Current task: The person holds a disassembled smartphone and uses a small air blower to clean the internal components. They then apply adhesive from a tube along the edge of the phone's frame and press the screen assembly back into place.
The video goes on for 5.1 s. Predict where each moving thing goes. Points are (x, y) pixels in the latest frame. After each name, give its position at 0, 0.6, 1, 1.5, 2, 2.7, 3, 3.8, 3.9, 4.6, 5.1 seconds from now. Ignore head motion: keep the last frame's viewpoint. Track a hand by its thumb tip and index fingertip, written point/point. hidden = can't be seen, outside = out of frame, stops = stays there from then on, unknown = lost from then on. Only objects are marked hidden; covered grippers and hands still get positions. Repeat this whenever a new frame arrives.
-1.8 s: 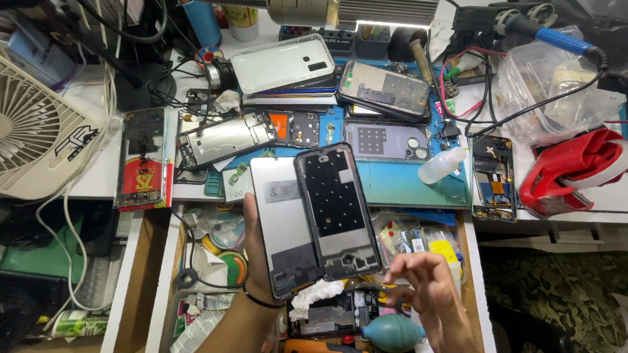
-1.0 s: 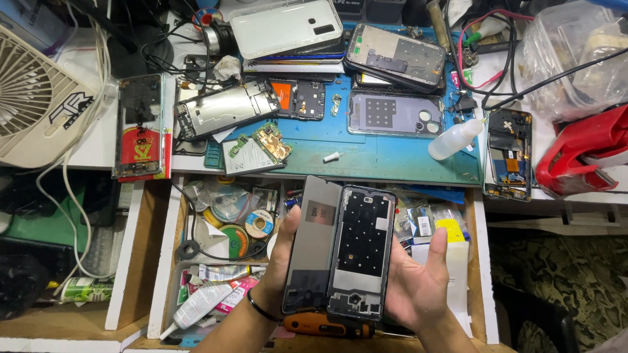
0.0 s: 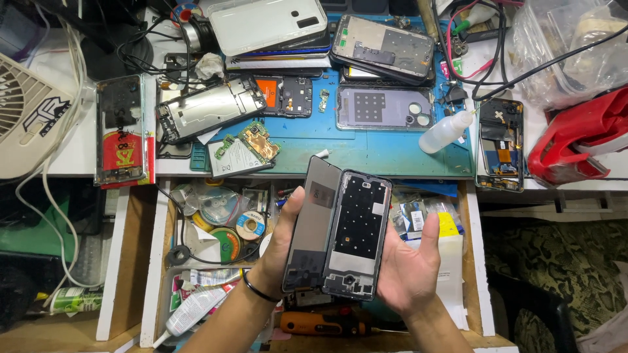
smartphone body frame: (357, 235) (358, 238) (356, 237) (358, 234) (358, 233) (355, 232) (356, 231) (365, 224) (366, 223) (374, 219) (375, 220)
black phone screen assembly: (312, 225) (310, 226) (306, 225) (307, 225) (305, 226) (322, 217) (327, 210) (330, 209) (331, 209) (340, 210) (338, 208)
left hand: (300, 190)/(352, 202) (301, 190)/(345, 190) (301, 192)/(336, 187) (302, 207)/(334, 213) (301, 210)/(330, 215) (331, 224)/(325, 181) (340, 224)/(334, 180) (349, 222)/(334, 176) (350, 222)/(335, 174) (361, 229)/(345, 176) (356, 226)/(341, 175)
right hand: (435, 213)/(356, 194) (434, 214)/(348, 199) (435, 215)/(338, 202) (434, 215)/(340, 202) (434, 216)/(338, 203) (432, 217)/(347, 199) (428, 218)/(349, 198) (420, 227)/(363, 188) (420, 228)/(366, 188) (417, 233)/(376, 188) (415, 238)/(393, 187)

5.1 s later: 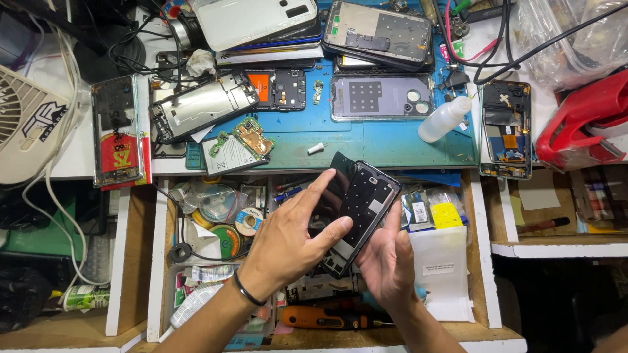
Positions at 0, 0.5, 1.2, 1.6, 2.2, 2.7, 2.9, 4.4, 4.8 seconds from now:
smartphone body frame: (367, 214) (368, 212) (374, 208) (381, 201) (384, 199) (388, 186) (391, 185) (402, 184) (406, 184)
black phone screen assembly: (329, 203) (332, 202) (339, 203) (345, 202) (349, 197) (352, 184) (355, 183) (371, 179) (373, 181)
left hand: (347, 221)/(333, 169) (351, 221)/(336, 168) (356, 222)/(340, 168) (363, 228)/(345, 171) (365, 227)/(345, 163) (361, 217)/(349, 151) (365, 215)/(352, 148) (371, 221)/(369, 147) (371, 223)/(372, 148)
right hand: (405, 233)/(387, 179) (393, 239)/(403, 178) (398, 240)/(361, 194) (395, 241)/(365, 201) (373, 223)/(345, 183) (365, 199)/(347, 176) (371, 197)/(354, 165) (388, 194)/(361, 172) (388, 192)/(364, 172)

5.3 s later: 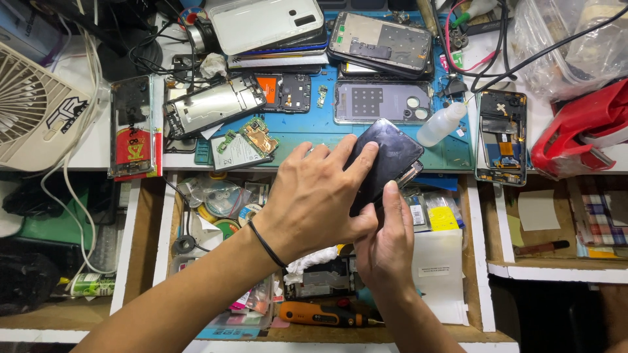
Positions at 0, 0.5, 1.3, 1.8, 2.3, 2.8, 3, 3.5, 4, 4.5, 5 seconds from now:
left hand: (372, 206)/(373, 143) (372, 208)/(375, 152) (373, 213)/(380, 157) (384, 219)/(381, 156) (340, 176)/(329, 121) (362, 228)/(358, 169) (363, 224)/(359, 168) stops
right hand: (394, 185)/(373, 164) (395, 186)/(375, 167) (397, 184)/(376, 166) (397, 183)/(380, 164) (408, 185)/(385, 164) (401, 184)/(380, 164) (398, 182)/(380, 164) (391, 181)/(370, 173) (382, 182)/(377, 166) (382, 182)/(376, 172) (390, 186)/(376, 175)

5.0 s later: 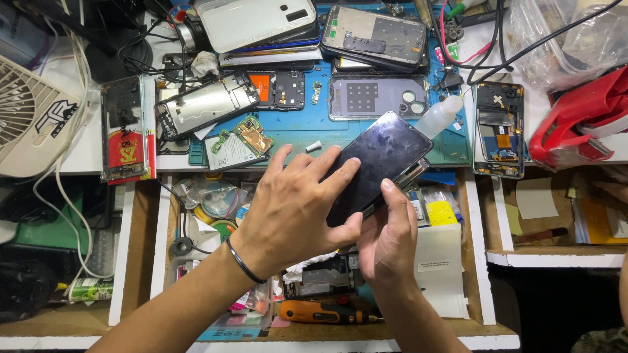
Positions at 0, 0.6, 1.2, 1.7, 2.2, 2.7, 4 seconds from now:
smartphone body frame: (410, 176) (412, 176) (412, 177) (410, 176) (405, 178) (404, 177) (396, 188)
black phone screen assembly: (374, 171) (374, 170) (374, 171) (373, 172) (368, 172) (367, 174) (423, 212)
left hand: (359, 219)/(356, 162) (359, 222)/(357, 166) (361, 222)/(359, 164) (359, 223)/(359, 165) (357, 223)/(355, 166) (356, 226)/(357, 167) (274, 182)/(269, 143)
right hand: (386, 183)/(372, 171) (400, 181)/(375, 163) (399, 180)/(375, 162) (372, 191)/(370, 168) (376, 198)/(367, 172) (363, 201)/(362, 168) (441, 248)/(433, 196)

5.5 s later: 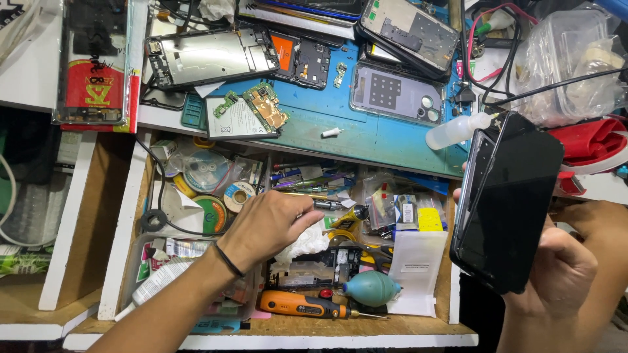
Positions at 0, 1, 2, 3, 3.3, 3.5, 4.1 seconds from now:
smartphone body frame: (474, 196) (472, 186) (407, 195) (419, 192) (421, 194) (421, 195) (453, 212)
black phone screen assembly: (510, 202) (509, 192) (430, 211) (440, 210) (443, 212) (446, 212) (478, 227)
left hand: (322, 216)/(295, 222) (295, 214)/(318, 205) (374, 318)/(398, 289) (342, 308)/(388, 279) (338, 310)/(385, 280) (324, 310)/(357, 287) (322, 220)/(341, 201)
right hand: (538, 235)/(521, 198) (535, 226)/(520, 187) (446, 241)/(431, 191) (457, 238)/(443, 193) (456, 240)/(443, 194) (461, 241)/(454, 202) (493, 261)/(493, 214)

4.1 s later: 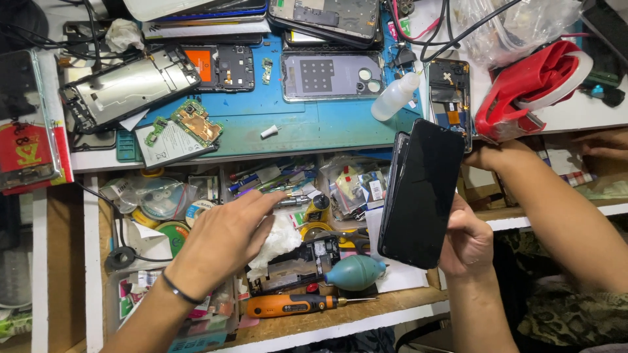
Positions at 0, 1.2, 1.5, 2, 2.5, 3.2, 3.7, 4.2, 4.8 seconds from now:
smartphone body frame: (396, 184) (387, 189) (377, 177) (371, 175) (363, 161) (352, 159) stops
black phone screen assembly: (423, 194) (413, 195) (404, 184) (396, 183) (386, 168) (375, 163) stops
yellow adhesive tube: (315, 210) (258, 217) (183, 229) (203, 207) (248, 186) (297, 222) (299, 221) (303, 231) (301, 230)
left hand: (266, 223)/(283, 200) (220, 215)/(215, 209) (96, 265)/(141, 184) (167, 209)/(197, 205) (227, 184)/(266, 162) (271, 213)/(297, 210) (270, 216)/(298, 209) (281, 226)/(295, 209) (276, 224)/(292, 207)
right hand: (444, 226)/(434, 178) (427, 223)/(407, 161) (418, 213)/(401, 150) (407, 209)/(390, 144) (399, 191)/(378, 136) (377, 185)/(363, 128) (374, 188)/(363, 126) (382, 190)/(365, 132) (382, 191)/(365, 132)

